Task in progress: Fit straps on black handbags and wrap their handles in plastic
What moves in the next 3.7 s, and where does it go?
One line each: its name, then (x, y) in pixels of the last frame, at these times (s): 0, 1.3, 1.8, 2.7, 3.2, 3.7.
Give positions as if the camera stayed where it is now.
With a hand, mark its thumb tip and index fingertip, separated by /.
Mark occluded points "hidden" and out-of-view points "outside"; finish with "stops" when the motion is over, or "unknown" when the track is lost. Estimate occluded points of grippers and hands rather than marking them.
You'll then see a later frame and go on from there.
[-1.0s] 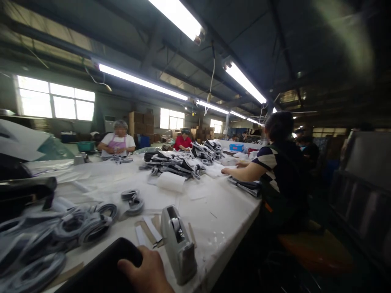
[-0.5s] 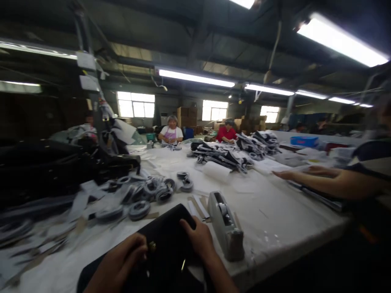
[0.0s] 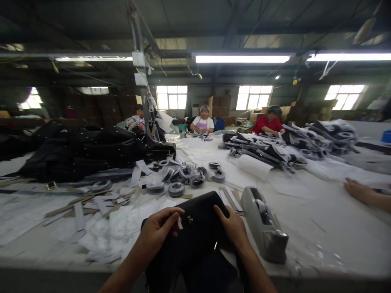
black handbag with gold buckles: (189, 240) hidden hidden (201, 233) (197, 223) (191, 240)
left hand: (180, 213)/(184, 212) (142, 241)/(126, 220) (141, 219)/(143, 203) (168, 224)/(174, 214) (169, 220)/(175, 223) (160, 222)/(159, 213)

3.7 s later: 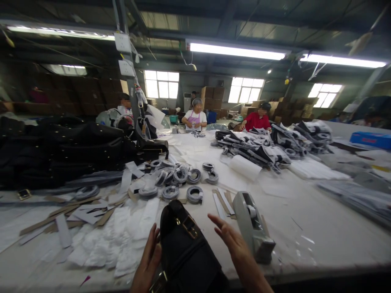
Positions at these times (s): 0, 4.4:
black handbag with gold buckles: (188, 252) (210, 234)
left hand: (157, 239)/(154, 225) (59, 126)/(50, 132)
right hand: (221, 226)/(210, 216) (167, 235)/(161, 201)

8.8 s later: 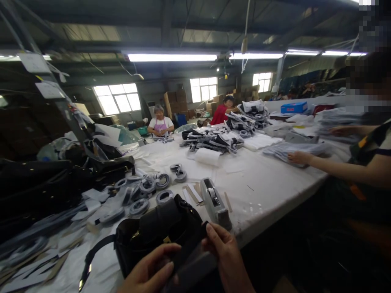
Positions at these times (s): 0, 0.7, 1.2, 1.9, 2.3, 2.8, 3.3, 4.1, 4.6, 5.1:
black handbag with gold buckles: (156, 238) (161, 232) (164, 234) (160, 241) (162, 244) (161, 244) (162, 245) (172, 243) (173, 251) (171, 258)
black strap in plastic sleeve: (188, 260) (142, 215) (139, 226) (136, 228) (139, 229) (140, 229) (142, 227) (181, 212) (185, 215) (186, 221)
right hand: (206, 226)/(202, 229) (187, 200)/(182, 193) (185, 214)/(179, 208) (182, 219)/(180, 215) (185, 233)/(179, 224) (186, 228)/(184, 217) (186, 226)/(186, 216) (186, 228)/(184, 218) (188, 225)/(190, 225) (193, 226)/(193, 230)

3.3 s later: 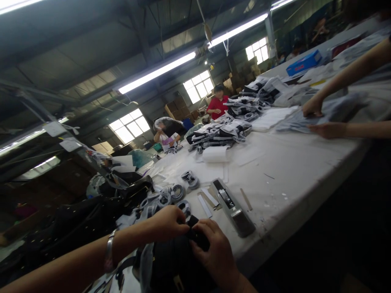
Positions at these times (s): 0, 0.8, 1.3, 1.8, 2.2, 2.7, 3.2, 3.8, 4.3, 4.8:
black handbag with gold buckles: (175, 265) (186, 261) (187, 271) (184, 280) (191, 271) (195, 263) (195, 267) stops
black strap in plastic sleeve: (148, 252) (189, 226) (193, 229) (193, 236) (195, 232) (203, 242) (206, 243) (195, 244) (188, 244) (190, 241)
left hand: (186, 228)/(181, 234) (196, 243)/(194, 226) (195, 252)/(197, 239) (198, 252)/(201, 241) (195, 249)/(197, 242) (192, 248)/(195, 240) (192, 248)/(193, 240) (193, 251)/(192, 240) (197, 240)/(193, 244) (199, 242)/(194, 241)
right hand: (197, 240)/(193, 230) (197, 243)/(193, 232) (195, 241)/(198, 240) (200, 240)/(202, 245) (209, 239)/(206, 242) (237, 239)/(238, 242) (244, 240)/(244, 242) (203, 250)/(200, 240) (204, 242)/(204, 240) (206, 242)/(206, 240)

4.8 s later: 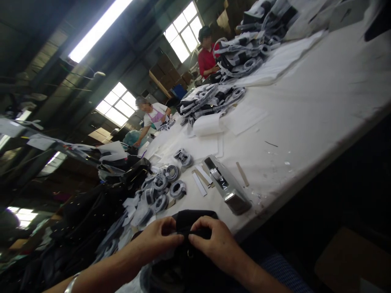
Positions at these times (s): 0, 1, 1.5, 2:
black handbag with gold buckles: (183, 259) (184, 260) (182, 255) (162, 259)
black strap in plastic sleeve: (174, 238) (176, 241) (176, 240) (152, 258)
left hand: (184, 238)/(181, 232) (183, 244)/(185, 237) (181, 241)/(183, 233) (153, 228)/(167, 229)
right hand: (192, 236)/(192, 234) (194, 241)/(197, 241) (191, 239)/(194, 239) (181, 242)/(174, 224)

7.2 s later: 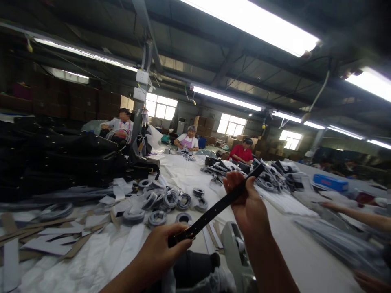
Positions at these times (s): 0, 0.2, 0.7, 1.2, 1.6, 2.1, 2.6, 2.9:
black handbag with gold buckles: (192, 273) (195, 270) (196, 276) (192, 279) (189, 279) (196, 281) (204, 285) (203, 270)
black strap in plastic sleeve: (214, 212) (211, 216) (207, 227) (209, 232) (216, 235) (208, 234) (221, 234) (224, 220)
left hand: (191, 240)/(194, 238) (188, 241)/(192, 235) (188, 240)/(191, 232) (186, 243)/(189, 231) (185, 243)/(187, 230) (190, 254)/(193, 240) (190, 255)/(193, 245) (191, 251)/(190, 240)
right hand: (250, 177)/(238, 176) (249, 193)/(243, 190) (204, 224)/(195, 225) (205, 229)/(197, 227) (194, 240)/(189, 237) (202, 232)/(195, 226) (220, 247)/(218, 221) (244, 218)/(238, 214)

